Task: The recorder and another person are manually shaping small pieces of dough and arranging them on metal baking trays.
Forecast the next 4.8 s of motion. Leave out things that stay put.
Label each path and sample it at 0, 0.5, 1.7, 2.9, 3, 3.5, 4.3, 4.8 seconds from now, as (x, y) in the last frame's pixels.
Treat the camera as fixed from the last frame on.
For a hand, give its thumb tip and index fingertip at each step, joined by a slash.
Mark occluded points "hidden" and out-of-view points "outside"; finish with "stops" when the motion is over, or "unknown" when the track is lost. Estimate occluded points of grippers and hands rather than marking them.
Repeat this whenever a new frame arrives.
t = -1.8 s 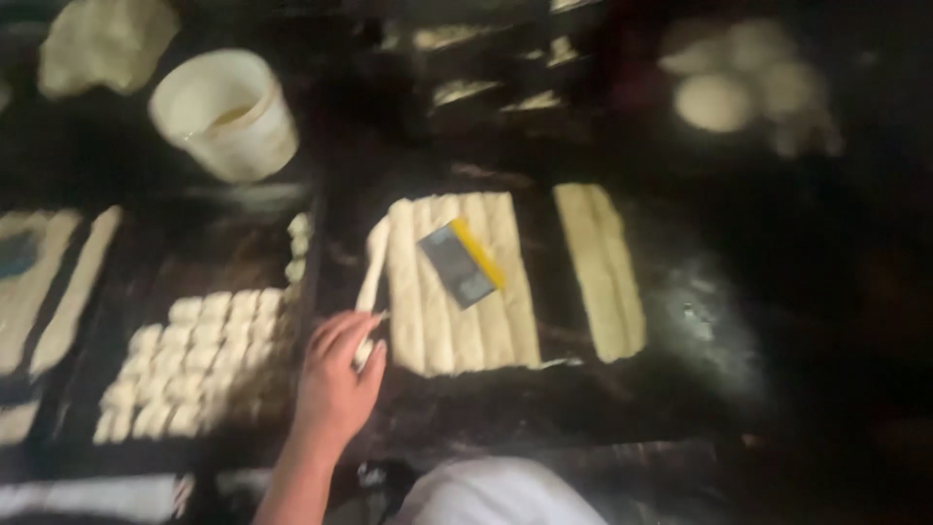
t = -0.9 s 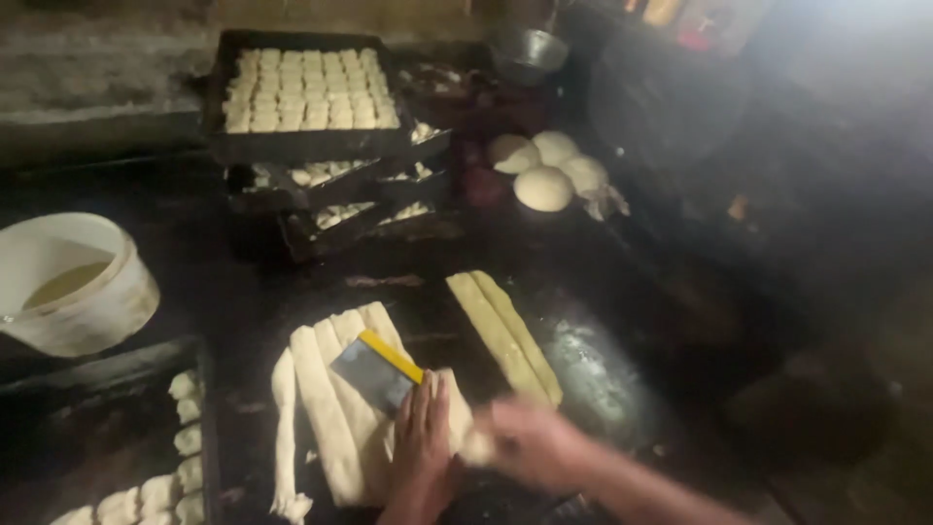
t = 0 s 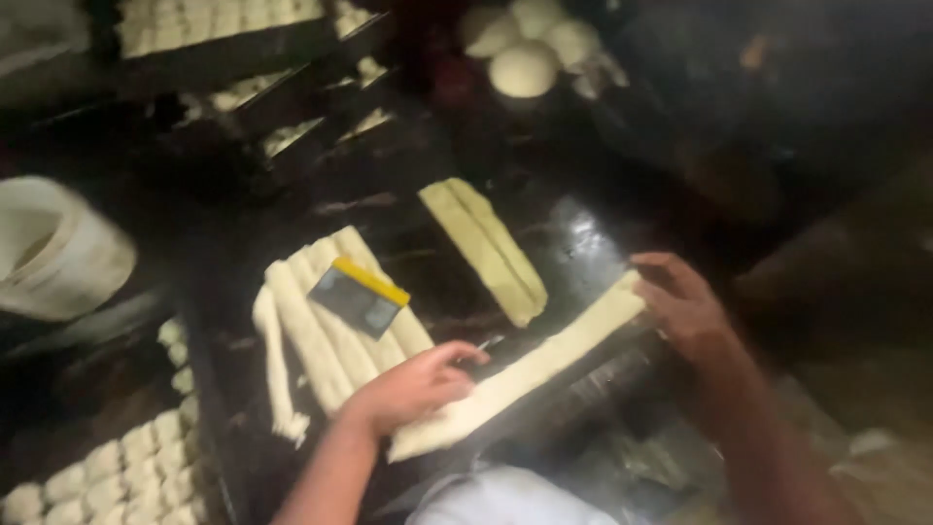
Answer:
dough scraper with yellow handle: (359, 298) (359, 298) (359, 298) (359, 298) (359, 298) (360, 293) (490, 359) (564, 303)
long flat dough strip: (528, 372) (514, 376) (500, 335) (433, 373) (433, 373) (433, 373) hidden hidden
left hand: (468, 398)/(482, 366) (469, 417)/(483, 376) (453, 393)/(447, 372) (341, 412)/(335, 388) (340, 429)/(335, 406) (395, 461)/(366, 433) (359, 455)/(350, 438) (388, 432)/(385, 404)
right hand: (627, 298)/(626, 274) (588, 338)/(586, 305) (484, 398)/(486, 356) (421, 452)/(406, 414) (412, 366)/(403, 340) (387, 277)/(397, 246) (530, 360)/(539, 354) (583, 285)/(594, 262)

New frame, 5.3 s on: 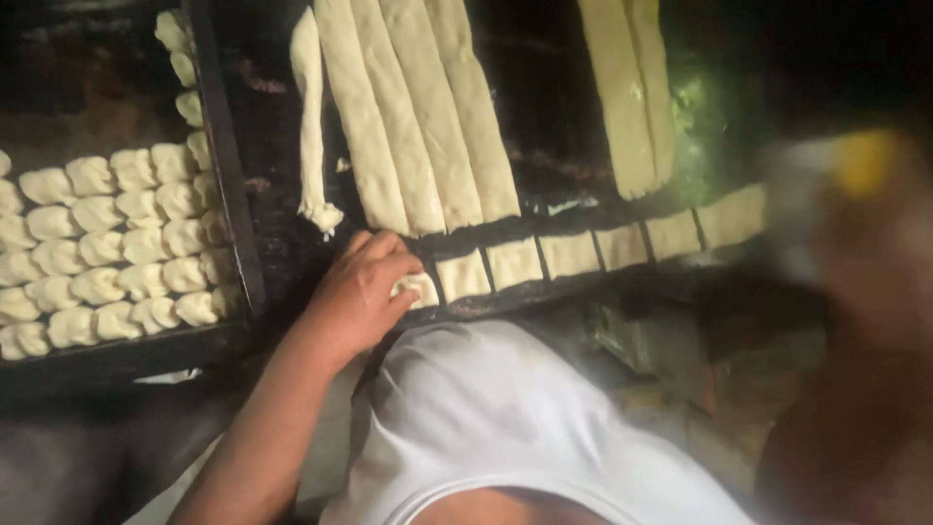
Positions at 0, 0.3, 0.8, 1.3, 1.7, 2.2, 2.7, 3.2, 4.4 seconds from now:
dough scraper with yellow handle: (828, 182) (784, 164) (413, 129) stops
small dough piece: (417, 290) (413, 285) (376, 322) (260, 254) (330, 254) (370, 245) (396, 255) (389, 253) (193, 284)
left hand: (411, 288)/(413, 266) (401, 295)/(411, 268) (360, 339)/(360, 320) (215, 280)/(216, 259) (285, 307)/(284, 283) (332, 257)/(348, 242) (364, 271)/(360, 269) (381, 285)/(368, 275) (105, 308)/(58, 259)
right hand: (807, 151)/(846, 136) (783, 136)/(815, 121) (430, 200)/(417, 175) (359, 282)/(345, 277) (314, 256)/(305, 220) (366, 286)/(344, 272) (393, 260)/(377, 225) (388, 274)/(377, 237) (222, 248)/(197, 238)

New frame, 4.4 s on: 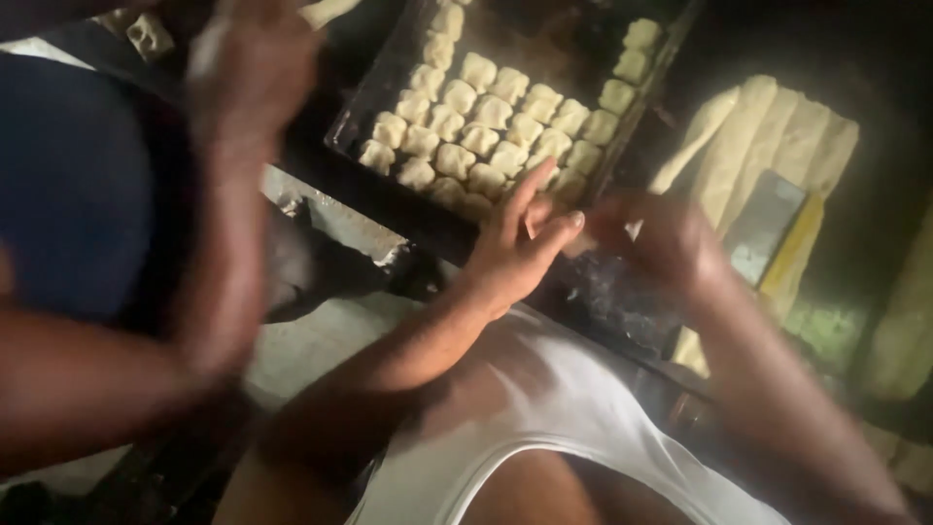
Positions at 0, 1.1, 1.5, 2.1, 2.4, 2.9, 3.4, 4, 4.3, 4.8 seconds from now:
small dough piece: (580, 233) (588, 84) (568, 91) stops
small dough piece: (691, 351) (691, 351) (691, 351) (623, 286) (571, 180) (628, 272) (675, 303) (709, 322) (675, 312) (608, 262)
left hand: (577, 221)/(557, 166) (541, 250)/(539, 232) (562, 245)/(562, 229) (622, 297)/(624, 281) (577, 197)/(578, 188) (621, 276)/(627, 268) (685, 314)/(694, 304) (704, 340)/(696, 324) (669, 314)/(680, 298) (605, 271)/(605, 234)
right hand: (611, 223)/(602, 206) (604, 83)/(605, 62) (717, 130)/(729, 129) (667, 311)/(668, 294) (623, 216)/(620, 199) (646, 305)/(645, 287) (699, 345)/(714, 329) (725, 319)/(728, 303) (683, 340)/(705, 341) (632, 273)/(627, 250)

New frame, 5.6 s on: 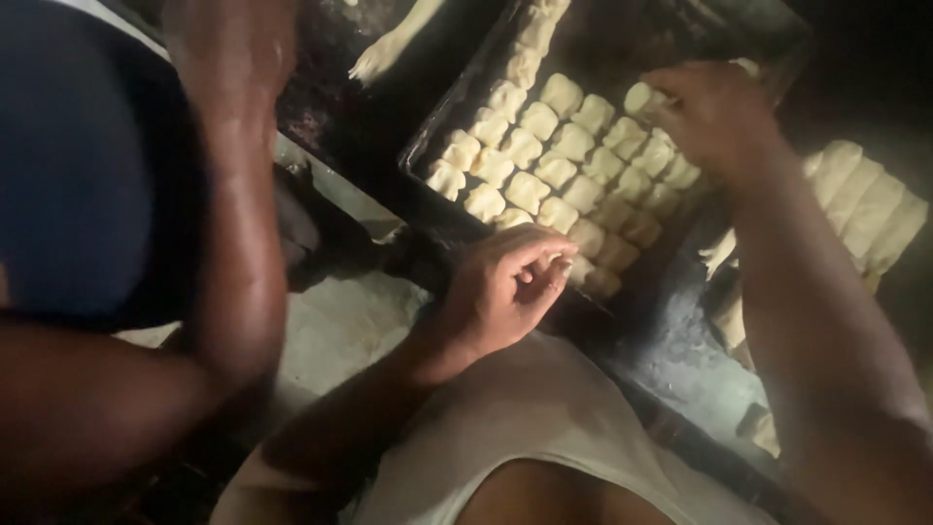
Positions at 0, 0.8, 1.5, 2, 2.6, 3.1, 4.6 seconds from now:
small dough piece: (644, 101) (593, 83) stops
small dough piece: (738, 412) (738, 412) (624, 308) (666, 333) (701, 360) (711, 367) (607, 82)
left hand: (566, 263)/(570, 245) (630, 296)/(638, 285) (651, 336)/(653, 325) (690, 368)/(697, 339) (730, 374)/(735, 357) (719, 398)/(712, 372) (552, 284)/(555, 267)
right hand: (652, 103)/(653, 75) (825, 370)/(826, 359) (696, 270)/(696, 256) (708, 342)/(720, 321) (732, 402)/(750, 397) (739, 365)/(759, 357) (602, 91)/(617, 58)

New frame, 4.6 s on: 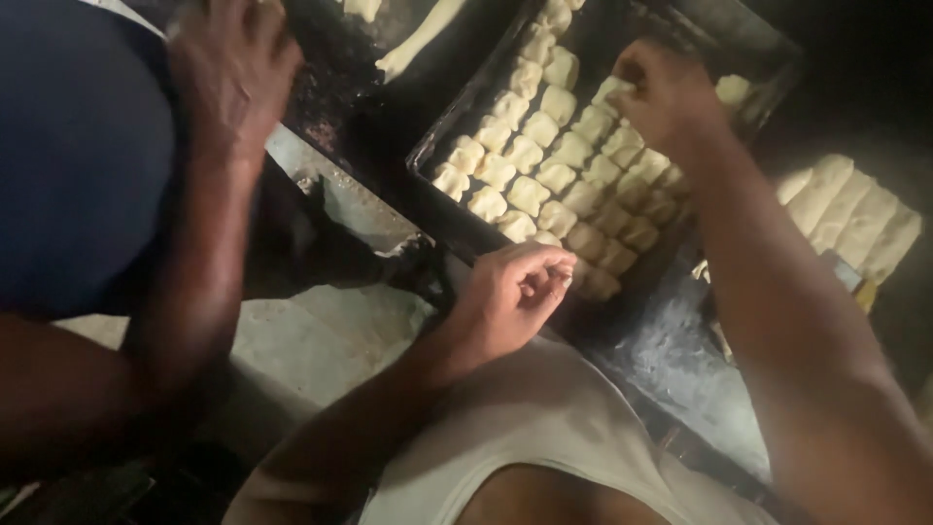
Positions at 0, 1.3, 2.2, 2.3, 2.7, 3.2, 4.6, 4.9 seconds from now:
small dough piece: (614, 92) (590, 90) stops
small dough piece: hidden (645, 318) (673, 283) (674, 297) (680, 314) (697, 308) (587, 68) (607, 71)
left hand: (566, 279)/(568, 263) (668, 345)/(676, 330) (707, 338)/(695, 320) (696, 325)/(692, 319) (704, 323)/(719, 323) (724, 356)/(717, 313) (576, 324)/(579, 300) (575, 301)/(578, 278)
right hand: (609, 101)/(623, 70) (712, 306)/(714, 293) (696, 311)/(698, 284) (701, 322)/(715, 295) (699, 356)/(725, 340) (729, 334)/(746, 317) (598, 66)/(603, 59) (593, 79)/(594, 68)

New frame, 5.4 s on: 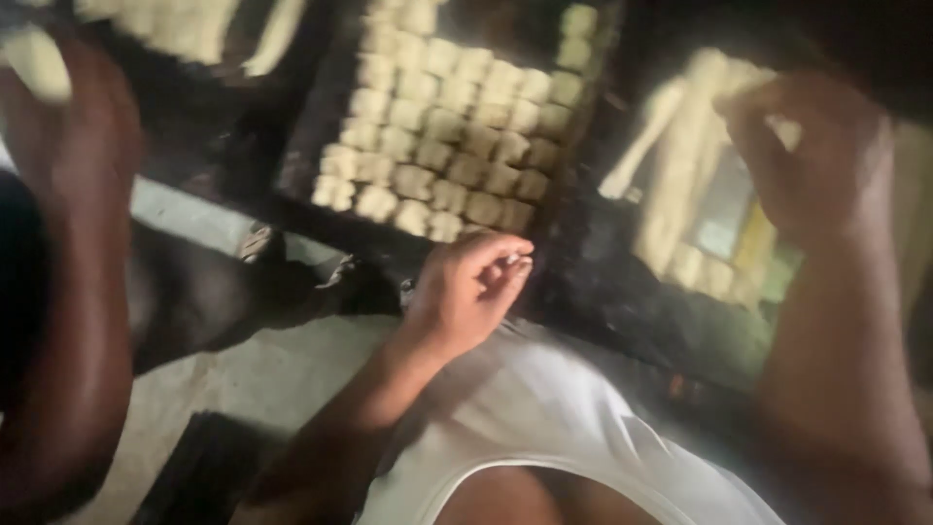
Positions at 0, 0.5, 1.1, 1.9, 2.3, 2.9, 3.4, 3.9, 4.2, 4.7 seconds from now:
small dough piece: hidden (805, 360) (645, 341) (552, 220) (622, 260) (656, 264) (635, 248) (558, 235) (561, 70) (563, 74)
left hand: (530, 265)/(527, 246) (667, 309)/(676, 290) (654, 340)/(669, 300) (547, 230)/(549, 206) (644, 297)/(637, 277) (669, 281)/(669, 268) (643, 281)/(657, 253) (545, 251)/(525, 198) (465, 228)/(456, 181) (431, 224)/(435, 208)
right hand: (730, 119)/(734, 115) (827, 367)/(836, 352) (694, 343)/(690, 323) (612, 270)/(604, 261) (644, 266)/(646, 251) (683, 268)/(685, 250) (665, 283)/(672, 276) (570, 240)/(562, 212) (551, 71)/(560, 56) (549, 70)/(545, 51)

